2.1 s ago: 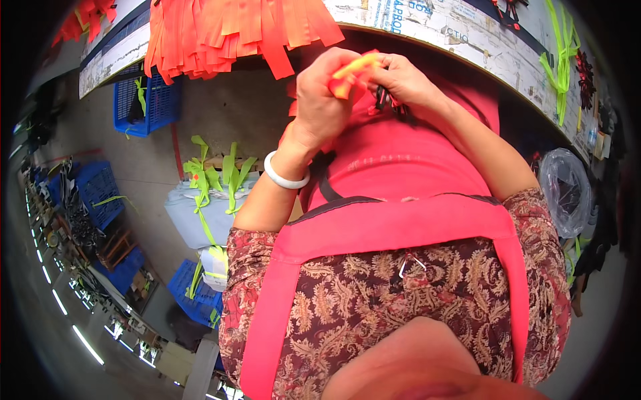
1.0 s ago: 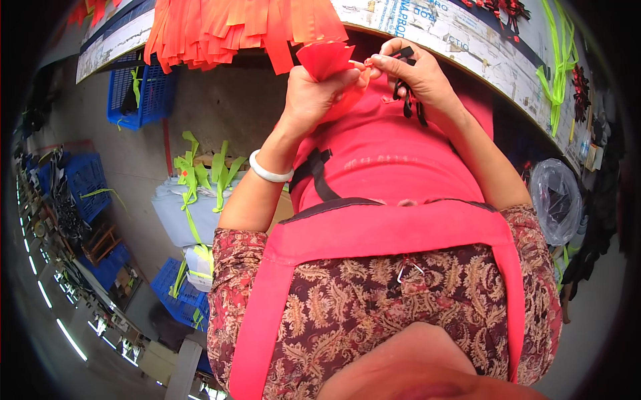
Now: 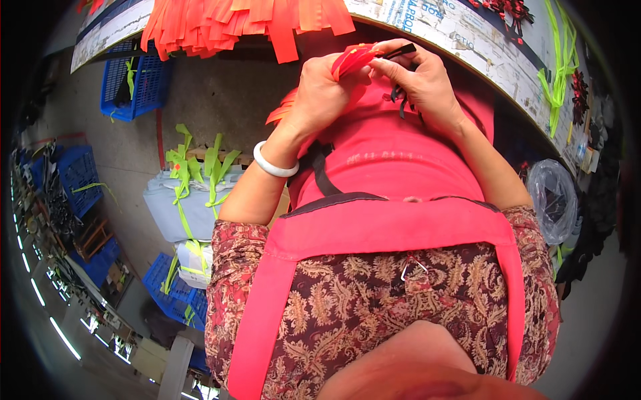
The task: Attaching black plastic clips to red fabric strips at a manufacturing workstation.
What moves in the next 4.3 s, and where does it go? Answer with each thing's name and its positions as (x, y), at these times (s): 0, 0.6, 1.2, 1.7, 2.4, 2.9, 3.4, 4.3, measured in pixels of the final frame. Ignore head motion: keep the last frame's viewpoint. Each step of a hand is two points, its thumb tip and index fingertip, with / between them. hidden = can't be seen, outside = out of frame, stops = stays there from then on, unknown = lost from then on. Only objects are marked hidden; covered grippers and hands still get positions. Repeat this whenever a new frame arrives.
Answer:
bundle of red fabric strips: (349, 62) (346, 57) (326, 24) (313, 25) (324, 26) (325, 49) (344, 57) (345, 54)
bunch of black clips: (402, 98) (400, 103) (433, 92) (435, 104) (426, 96) (389, 86) (392, 91) (386, 96)
black clip: (401, 51) (389, 69) (358, 68) (346, 71) (365, 77) (373, 77) (376, 81) (368, 86)
red fabric strip: (357, 92) (356, 93) (389, 55) (382, 69) (384, 70) hidden hidden hidden
left hand: (370, 72)/(374, 65) (368, 69)/(373, 60) (366, 39)/(373, 35) (358, 39)/(370, 43) (366, 46)/(369, 43) (357, 57)/(358, 44) (364, 61)/(373, 53) (366, 61)/(371, 49)
right hand: (381, 63)/(374, 60) (379, 76)/(374, 59) (406, 45)/(395, 43) (399, 54)/(390, 59) (388, 55)/(385, 58) (365, 60)/(366, 44) (368, 61)/(368, 48) (365, 65)/(366, 56)

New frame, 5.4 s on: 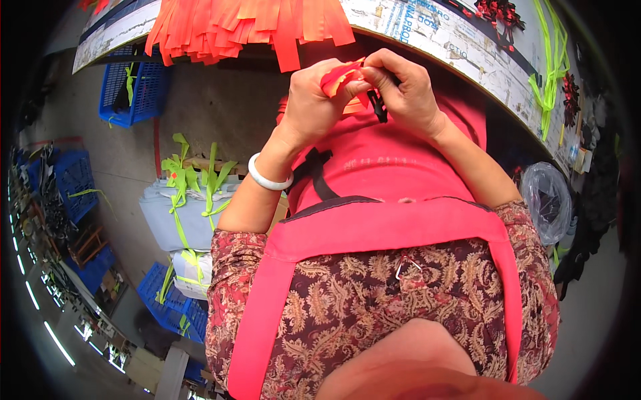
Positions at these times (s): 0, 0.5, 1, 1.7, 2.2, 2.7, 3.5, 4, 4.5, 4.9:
bundle of red fabric strips: (339, 78) (319, 57) (177, 54) (303, 22) (310, 24) (362, 65) (371, 35) (435, 33) (390, 24) (378, 33)
bunch of black clips: (382, 107) (378, 117) outside (377, 48) (410, 70) (414, 86) (427, 74) (521, 54) (467, 76) (435, 71)
black clip: (374, 100) (348, 109) outside hidden hidden hidden hidden hidden hidden hidden
red fabric strip: (357, 102) (362, 78) outside hidden hidden hidden hidden hidden hidden hidden
black clip: hidden hidden hidden hidden hidden hidden (388, 34) (460, 30) (431, 28) (430, 36)
red fabric strip: hidden hidden hidden hidden (347, 50) (384, 81) (374, 76) (440, 63) (405, 57) (395, 63)
left hand: (365, 85)/(361, 73) (361, 68)/(358, 64) (234, 37)/(236, 34) (346, 40)/(343, 45) (358, 39)/(357, 32) (369, 56)/(361, 49) (394, 50)/(396, 47) (456, 46)/(455, 39) (418, 36)/(421, 31) (402, 39)/(406, 41)
right hand: (365, 69)/(368, 71) (351, 92)/(349, 89) unknown

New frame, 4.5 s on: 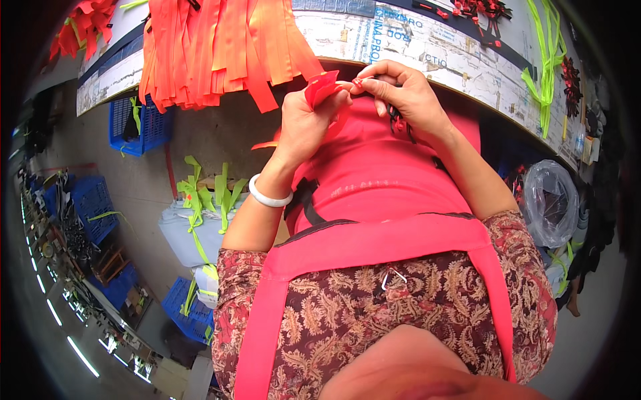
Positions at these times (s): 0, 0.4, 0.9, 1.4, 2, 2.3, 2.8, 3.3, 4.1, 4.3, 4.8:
bundle of red fabric strips: (320, 90) (311, 103) (306, 110) (283, 109) (287, 104) (272, 102) (275, 106) (274, 114) (276, 123) (278, 122) (288, 134)
bunch of black clips: (401, 124) (365, 129) (353, 135) (353, 134) (354, 134) (361, 141) (362, 146) (356, 155) (350, 159) (354, 159) (334, 163)
black clip: (361, 83) (358, 94) (351, 88) (318, 119) (328, 136) (315, 129) (318, 134) (323, 143) (319, 154) stops
red fabric strip: (339, 120) (329, 129) (322, 135) (310, 138) (321, 113) (322, 115) (322, 122) (316, 127) (316, 137) (317, 137) (304, 136)
left hand: (348, 95)/(353, 87) (333, 103)/(339, 102) (325, 116)/(329, 112) (312, 111)/(316, 103) (317, 113)/(320, 108) (304, 107)/(310, 102) (307, 112)/(312, 106) (304, 123)/(309, 118) (304, 133)/(308, 129) (306, 135)/(309, 132) (304, 141)/(308, 132)
right hand: (369, 80)/(361, 81) (343, 99)/(343, 94) (334, 114)/(330, 104) (336, 149)/(324, 139) (333, 107)/(326, 102) (330, 108)/(325, 106) (328, 118)/(328, 117) (323, 128)/(323, 129) (321, 138)/(324, 137) (319, 137)/(321, 136) (310, 137)/(307, 128)

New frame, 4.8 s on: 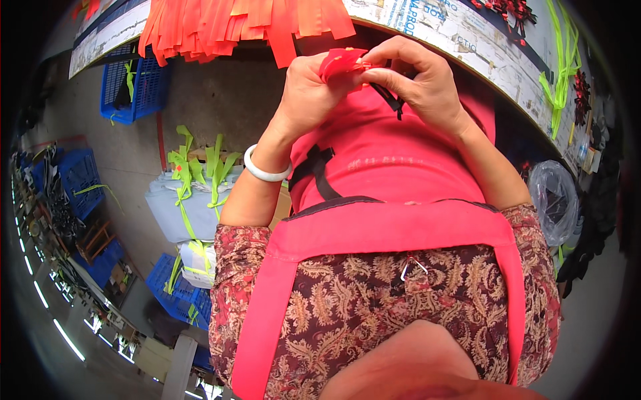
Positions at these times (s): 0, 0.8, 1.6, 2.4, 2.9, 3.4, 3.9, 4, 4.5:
bundle of red fabric strips: (339, 65) (337, 78) (388, 52) (401, 27) (370, 8) (265, 6) (328, 28) (337, 26) (333, 8)
bunch of black clips: (400, 106) (387, 113) (429, 76) (457, 88) (434, 104) (420, 82) (400, 54) (407, 55) (449, 68)
black clip: (385, 95) (373, 104) (415, 58) (419, 51) (387, 85) hidden hidden hidden hidden
red fabric strip: (362, 68) (357, 82) (409, 74) (428, 75) (414, 48) hidden hidden hidden hidden
left hand: (359, 76)/(364, 66) (359, 83)/(364, 78) (406, 44)/(414, 48) (430, 41)/(430, 42) (414, 25)/(414, 22) (350, 25)/(359, 28) (374, 50)/(372, 34) (381, 51)/(377, 42) (374, 18)/(379, 19)
right hand: (374, 68)/(369, 59) (364, 84)/(364, 76) (420, 41)/(419, 45) (442, 49)/(436, 51) (405, 66)/(393, 53) unknown

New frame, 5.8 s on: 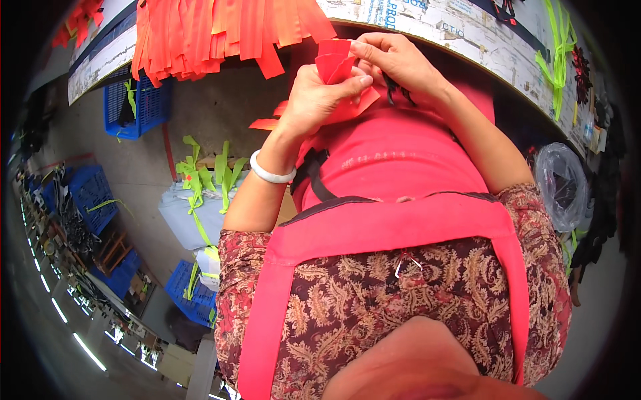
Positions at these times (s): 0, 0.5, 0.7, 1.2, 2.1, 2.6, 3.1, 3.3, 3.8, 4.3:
bundle of red fabric strips: (334, 62) (325, 91) (324, 87) (308, 98) (300, 102) (307, 103) (306, 112) (305, 109) (301, 106) (303, 101)
bunch of black clips: (398, 90) (403, 118) (413, 114) (406, 131) (373, 143) (371, 147) (354, 147) (353, 148) (360, 142) (358, 140)
black clip: hidden (366, 104) (365, 97) (373, 104) (353, 117) (342, 124) (337, 123) (335, 122) (330, 121) hidden
red fabric strip: (356, 105) (348, 139) (349, 132) (342, 136) (324, 131) (322, 132) (312, 127) (313, 132) (314, 129) (316, 124)
left hand: (368, 81)/(366, 84) (360, 113)/(358, 111) (360, 108)/(359, 105) (342, 115)/(347, 107) (327, 110)/(332, 103) (327, 112)/(332, 107) (319, 118)/(320, 113) (319, 115)/(319, 109) (321, 110)/(322, 101) (323, 105)/(323, 98)
right hand: (354, 45)/(356, 60) (359, 75)/(359, 94) (369, 76)/(362, 83) (363, 83)/(350, 81) (339, 106)/(340, 101) (335, 112)/(335, 104) (323, 117)/(321, 106) (325, 115)/(319, 105) (330, 107)/(325, 99) (329, 108)/(323, 97)

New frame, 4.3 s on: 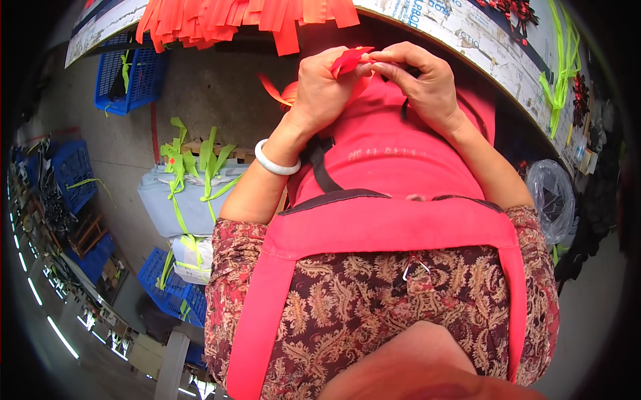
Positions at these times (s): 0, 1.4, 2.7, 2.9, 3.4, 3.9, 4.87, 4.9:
bundle of red fabric strips: (348, 61) (333, 34) (337, 37) (339, 32) (345, 49) (351, 55) stops
bunch of black clips: (406, 108) (438, 106) (445, 109) (437, 104) (423, 106) (423, 109) (416, 115) (417, 116)
black clip: hidden (402, 75) (349, 58) (351, 54) (350, 71) (358, 74) (349, 75) (347, 78)
red fabric strip: (360, 86) (387, 61) (387, 83) (386, 76) (382, 53) (385, 54) (382, 58) (381, 59)
left hand: (369, 68)/(370, 62) (378, 57)/(383, 54) (375, 65)/(377, 63) (375, 59)/(378, 59) (380, 68)/(381, 58) (382, 72)/(389, 53) (376, 75)/(383, 62) (375, 74)/(383, 61)
right hand: (379, 70)/(376, 57) (409, 50)/(400, 48) (398, 72)/(397, 79) (396, 65)/(393, 71) (391, 57)/(387, 48) (391, 66)/(392, 50) (383, 72)/(381, 61) (381, 71)/(380, 61)

